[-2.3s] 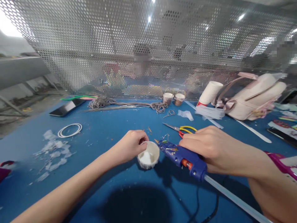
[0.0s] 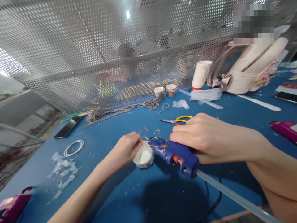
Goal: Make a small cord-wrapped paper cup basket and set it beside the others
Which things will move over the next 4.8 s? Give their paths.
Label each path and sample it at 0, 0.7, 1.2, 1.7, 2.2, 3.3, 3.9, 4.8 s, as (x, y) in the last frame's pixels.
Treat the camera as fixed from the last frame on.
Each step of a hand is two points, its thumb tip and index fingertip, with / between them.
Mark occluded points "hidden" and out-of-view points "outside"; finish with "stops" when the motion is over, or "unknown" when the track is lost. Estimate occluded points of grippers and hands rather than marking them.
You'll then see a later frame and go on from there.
cord-wrapped paper cup with white ribbon trim: (144, 155) (143, 157) (142, 159) (142, 159) (142, 162) (139, 165) (141, 164) (148, 161)
blue hot glue gun: (175, 154) (176, 156) (176, 144) (179, 141) (173, 162) (160, 169) (159, 170) (172, 156)
left hand: (139, 142)/(139, 149) (143, 148)/(141, 146) (131, 132)/(133, 131) (141, 143)/(145, 146) (146, 144)/(150, 149) (148, 147)/(149, 153) (148, 148)/(148, 154) (145, 145)/(142, 153)
right hand: (180, 146)/(186, 149) (178, 147)/(186, 150) (183, 138)/(184, 142) (184, 138)/(184, 141) (185, 147)/(184, 154) (167, 151)/(170, 157) (169, 153)/(171, 159) (184, 149)/(184, 150)

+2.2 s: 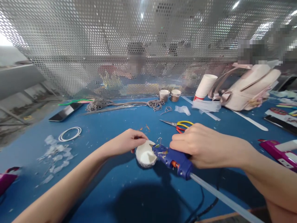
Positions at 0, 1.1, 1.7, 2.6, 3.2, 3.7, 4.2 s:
blue hot glue gun: (173, 160) (160, 166) (158, 167) (173, 154) (170, 148) (182, 146) (173, 145)
left hand: (148, 141)/(150, 146) (150, 143)/(149, 149) (150, 144)/(148, 150) (145, 142)/(142, 149) (141, 145)/(142, 146) (143, 131)/(144, 130) (145, 144)/(144, 148)
right hand: (186, 148)/(185, 154) (169, 149)/(170, 155) (170, 151)/(171, 157) (186, 149)/(186, 150) (180, 146)/(180, 145) (187, 140)/(185, 142) (182, 142)/(183, 142)

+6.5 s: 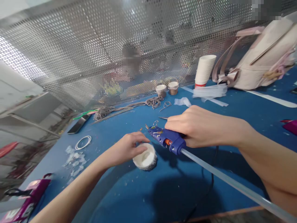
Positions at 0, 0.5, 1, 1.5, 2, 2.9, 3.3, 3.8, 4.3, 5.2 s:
cord-wrapped paper cup with white ribbon trim: (145, 157) (144, 153) (144, 152) (144, 152) (144, 152) (116, 120) (107, 121) (106, 130) (133, 150) (133, 153)
blue hot glue gun: (168, 139) (167, 142) (168, 138) (169, 137) (170, 123) (155, 138) (142, 123) (133, 119) stops
red and yellow handled scissors: (165, 118) (165, 118) (165, 118) (165, 118) (165, 118) (165, 118) (165, 118) (165, 118) (175, 124) (182, 126)
left hand: (147, 145)/(150, 148) (139, 146)/(136, 146) (141, 141)/(141, 143) (142, 143)/(140, 136) (130, 159)/(133, 150) (110, 126)/(111, 125) (102, 126)/(101, 126) (99, 134)/(97, 133) (125, 145)/(124, 146) (109, 145)/(110, 151)
right hand: (180, 132)/(178, 136) (179, 133)/(179, 137) (181, 131)/(181, 135) (181, 130)/(181, 134) (177, 123)/(181, 124) (163, 139)/(160, 137) (147, 127)/(147, 123) (135, 122)/(140, 117) (186, 122)/(181, 121) (187, 124)/(185, 119)

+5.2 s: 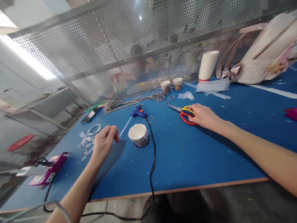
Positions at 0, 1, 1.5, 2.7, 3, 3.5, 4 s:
left hand: (118, 128)/(118, 134) (113, 126)/(116, 121) (110, 123)/(112, 121) (106, 125)/(108, 123) (106, 126)/(107, 129) (113, 128)/(109, 116) (138, 143)/(138, 142)
right hand: (190, 116)/(188, 112) (175, 116)/(179, 110) (175, 118)/(177, 112) (178, 118)/(179, 113) (177, 118)/(179, 112) (176, 118)/(177, 113) (180, 116)/(182, 111)

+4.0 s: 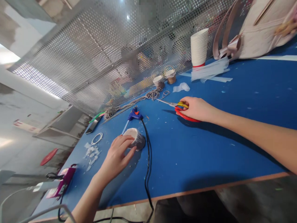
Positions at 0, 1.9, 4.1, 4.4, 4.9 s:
cord-wrapped paper cup with white ribbon trim: (136, 139) (107, 155) (93, 154) (114, 165) (124, 179)
blue hot glue gun: (135, 115) (135, 115) (115, 118) (116, 121) (116, 121)
red and yellow handled scissors: (180, 108) (210, 95) stops
left hand: (134, 148)/(135, 146) (103, 163)/(103, 155) (88, 152)/(87, 147) (111, 156)/(116, 151) (128, 167)/(139, 163)
right hand: (176, 111)/(179, 106) (137, 140)/(141, 124) (118, 120)/(122, 117) (147, 121)/(151, 110) (132, 124)/(134, 115)

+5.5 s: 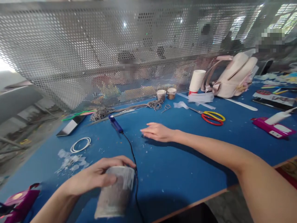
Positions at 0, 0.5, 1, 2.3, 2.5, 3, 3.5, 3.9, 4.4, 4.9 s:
cord-wrapped paper cup with white ribbon trim: (116, 192) (133, 141) (132, 130) (125, 132) (124, 133) (125, 133) (127, 135) (130, 149) (131, 159) (130, 165)
red and yellow handled scissors: (208, 116) (208, 115) (203, 119) (151, 131) (151, 135) (150, 136) (150, 135) (153, 132) (151, 138) (149, 141)
left hand: (120, 178)/(127, 179) (130, 137)/(130, 138) (127, 134)/(131, 134) (124, 139)/(123, 140) (121, 140)/(122, 140) (125, 141)/(125, 143) (122, 139)/(125, 139) (123, 139)/(124, 139) (129, 144)/(130, 146) (132, 147)/(133, 148)
right hand: (146, 137)/(141, 133) (217, 118)/(214, 119) (202, 125)/(202, 117) (148, 142)/(144, 126) (151, 142)/(146, 130) (152, 141)/(147, 130) (153, 138)/(148, 128) (156, 136)/(150, 125) (156, 140)/(148, 131) (154, 143)/(146, 135)

